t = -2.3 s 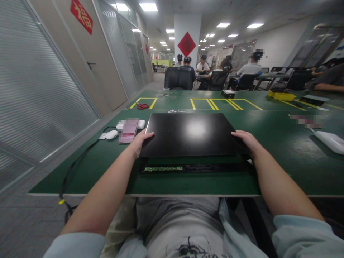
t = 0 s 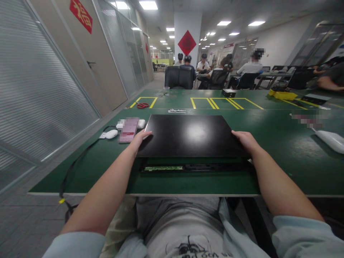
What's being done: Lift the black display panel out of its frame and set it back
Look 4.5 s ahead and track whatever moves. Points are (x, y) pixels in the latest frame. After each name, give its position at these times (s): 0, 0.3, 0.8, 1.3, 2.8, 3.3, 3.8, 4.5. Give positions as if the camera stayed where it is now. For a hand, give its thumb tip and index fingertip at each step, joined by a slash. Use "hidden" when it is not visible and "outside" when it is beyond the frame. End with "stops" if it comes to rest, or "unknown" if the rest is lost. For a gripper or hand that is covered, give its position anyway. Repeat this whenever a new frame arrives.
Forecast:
left hand: (153, 132)/(154, 129) (153, 132)/(154, 129) (152, 132)/(153, 129) (153, 132)/(153, 129) (149, 131)/(147, 125) (153, 134)/(150, 130) (155, 136)/(153, 131) (160, 139)/(157, 134)

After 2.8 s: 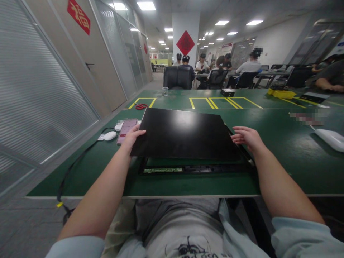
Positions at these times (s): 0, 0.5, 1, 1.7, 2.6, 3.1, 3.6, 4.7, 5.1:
black display panel: (186, 133) (188, 138) (191, 139) stops
left hand: (147, 132)/(146, 126) (151, 135)/(148, 131) (154, 137)/(152, 133) (158, 140)/(155, 135) (159, 141)/(155, 135) (157, 141)/(156, 135) (159, 140)/(155, 135) (158, 139)/(156, 135) (157, 137)/(156, 134)
right hand: (232, 132)/(231, 129) (233, 135)/(232, 131) (235, 137)/(234, 132) (238, 137)/(236, 134) (236, 136)/(235, 136) stops

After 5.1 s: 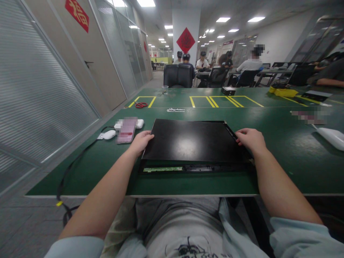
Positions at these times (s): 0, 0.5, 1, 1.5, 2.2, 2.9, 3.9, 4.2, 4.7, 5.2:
left hand: (157, 136)/(156, 133) (156, 137)/(155, 132) (155, 138)/(156, 132) (154, 137)/(154, 133) (152, 135)/(152, 131) (155, 140)/(151, 140) (155, 141)/(153, 137) (152, 140)/(151, 134) (150, 140)/(151, 133) (146, 140)/(152, 133)
right hand: (237, 136)/(235, 136) (238, 136)/(234, 136) (236, 136)/(234, 136) (234, 136)/(232, 135) (235, 136)/(232, 136) (235, 136)/(232, 135) (235, 136)/(232, 136) (236, 136)/(232, 135) (231, 139)/(232, 138) (230, 140)/(231, 138)

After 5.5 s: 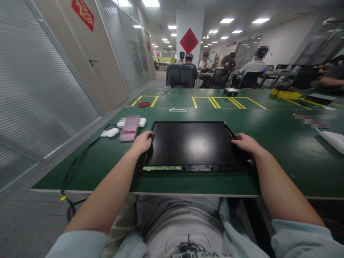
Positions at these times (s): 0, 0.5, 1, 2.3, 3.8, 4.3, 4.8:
black display panel: (192, 142) (193, 142) (193, 142) (192, 143) (191, 139) (192, 138) (194, 132)
left hand: (149, 138)/(154, 133) (150, 138)/(155, 134) (150, 139)/(154, 135) (153, 138)/(155, 127) (156, 129)/(156, 129) (160, 131)/(156, 130) (153, 126)/(151, 126)
right hand: (231, 141)/(233, 138) (231, 140)/(234, 138) (231, 141)/(234, 139) (238, 129)/(241, 131) (230, 138)/(229, 134) (230, 138)/(229, 134) (236, 128)/(233, 122)

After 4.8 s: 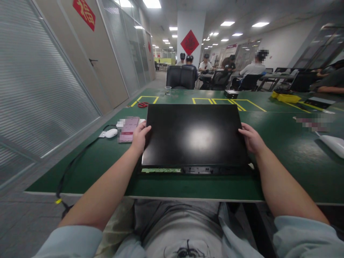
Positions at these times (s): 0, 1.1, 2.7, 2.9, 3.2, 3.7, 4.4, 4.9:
black display panel: (194, 134) (246, 115) (258, 125) (258, 125) (257, 125) (249, 120) (195, 127) (188, 136)
left hand: (152, 127)/(150, 127) (160, 139)/(159, 134) (158, 140)/(160, 138) (158, 140)/(160, 138) (158, 140)/(160, 138) (158, 138)/(159, 135) (147, 125)/(153, 121) (144, 134)/(150, 122)
right hand: (236, 131)/(234, 124) (267, 125)/(276, 127) (257, 135)/(269, 136) (257, 135)/(269, 136) (255, 135)/(267, 136) (257, 128)/(267, 126) (238, 130)/(236, 127) (230, 139)/(231, 137)

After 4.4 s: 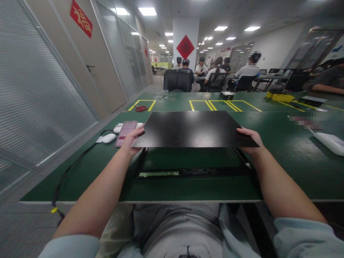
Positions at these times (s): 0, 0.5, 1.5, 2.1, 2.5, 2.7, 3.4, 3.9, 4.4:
black display panel: (192, 129) (186, 139) (184, 144) (187, 145) (188, 145) stops
left hand: (144, 129)/(150, 125) (141, 139)/(148, 126) (148, 138)/(147, 131) (152, 139)/(149, 132) (153, 140)/(152, 134) stops
right hand: (234, 131)/(233, 128) (227, 140)/(228, 138) (230, 139)/(230, 136) (232, 137)/(231, 135) (233, 138)/(230, 136) stops

